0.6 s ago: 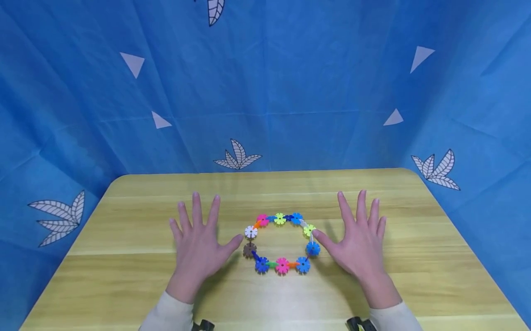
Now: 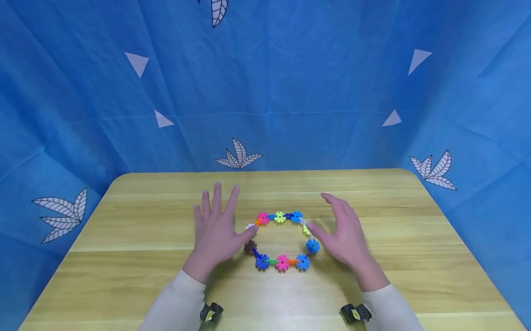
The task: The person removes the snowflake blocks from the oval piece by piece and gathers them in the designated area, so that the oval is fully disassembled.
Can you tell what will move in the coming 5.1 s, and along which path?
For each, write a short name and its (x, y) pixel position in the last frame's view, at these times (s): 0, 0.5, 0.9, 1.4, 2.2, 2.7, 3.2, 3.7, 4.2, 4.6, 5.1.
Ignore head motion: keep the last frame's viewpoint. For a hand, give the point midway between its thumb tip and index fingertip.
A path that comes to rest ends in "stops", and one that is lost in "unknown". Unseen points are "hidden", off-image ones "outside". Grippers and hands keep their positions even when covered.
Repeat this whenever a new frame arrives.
left hand: (250, 206) (265, 202) (278, 209) (282, 216) (282, 224) (275, 219) (278, 218) (277, 217) (278, 217) (279, 215) (283, 219)
right hand: (315, 208) (297, 208) (294, 212) (290, 215) (287, 223) (292, 220) (288, 217) (293, 218) (296, 215) (293, 215) (290, 216)

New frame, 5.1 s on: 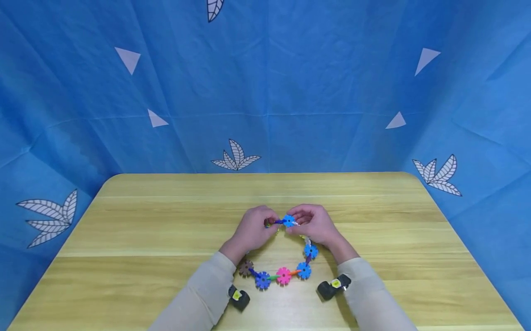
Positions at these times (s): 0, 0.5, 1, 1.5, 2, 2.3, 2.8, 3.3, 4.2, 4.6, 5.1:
dark blue snowflake block: (279, 222) (279, 221) (268, 213) (247, 208) (228, 206) (223, 210) (214, 213) stops
yellow-green snowflake block: (303, 238) (303, 238) (303, 237) (303, 237) (303, 237) (303, 237) (303, 237) (304, 238) (299, 220) stops
left hand: (282, 224) (281, 223) (269, 216) (250, 210) (232, 205) (225, 209) (217, 210) (214, 211) (228, 206) (255, 210) (283, 221)

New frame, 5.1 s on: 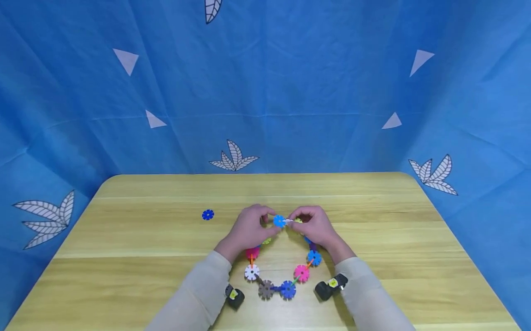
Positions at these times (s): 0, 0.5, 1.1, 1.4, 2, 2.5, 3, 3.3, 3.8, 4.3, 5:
light blue snowflake block: (280, 222) (281, 218) (283, 217) (283, 219) (283, 222) (260, 211) (233, 210) (218, 207) (200, 207) (192, 211) (191, 215)
left hand: (281, 221) (285, 218) (288, 217) (288, 219) (288, 223) (267, 214) (239, 211) (224, 207) (207, 206) (200, 210) (195, 212)

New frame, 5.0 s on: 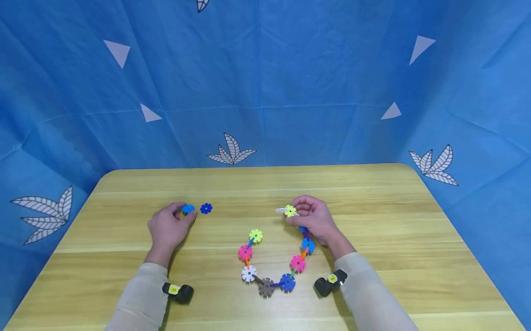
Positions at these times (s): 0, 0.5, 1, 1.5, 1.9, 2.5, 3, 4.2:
left hand: (193, 207) (193, 207) (192, 204) (212, 195) (236, 199) (269, 211) (278, 215) (277, 216)

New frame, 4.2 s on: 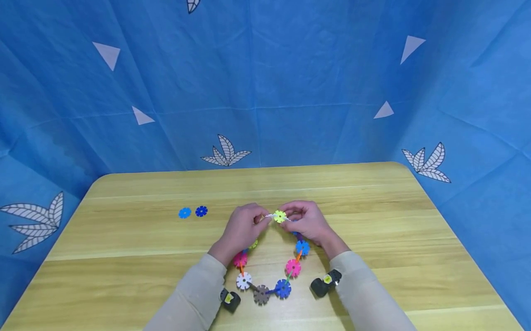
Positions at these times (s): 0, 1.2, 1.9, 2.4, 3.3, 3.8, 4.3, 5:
white snowflake block: (270, 216) (270, 216) (271, 215) (242, 214) (193, 210) (175, 211) (167, 212) (166, 213)

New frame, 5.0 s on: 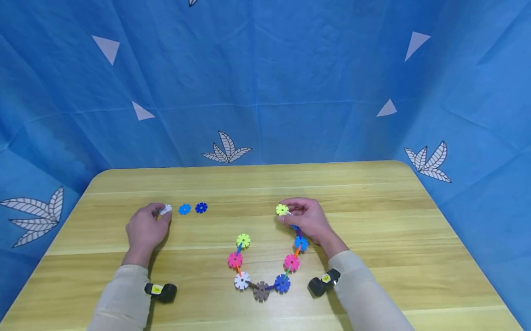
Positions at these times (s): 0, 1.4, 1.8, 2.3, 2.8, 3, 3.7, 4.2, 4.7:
chain of colorful snowflake blocks: (268, 256) (278, 254) (278, 255) (278, 255) (279, 257) (280, 257) (279, 259) stops
yellow-green snowflake block: (282, 211) (273, 212) (271, 212) (273, 214) (273, 215) (273, 215) (243, 207) (210, 202) (181, 198)
left hand: (169, 208) (208, 197) (243, 203) (272, 213) (279, 215) (279, 215) (253, 208) (219, 202) (189, 197)

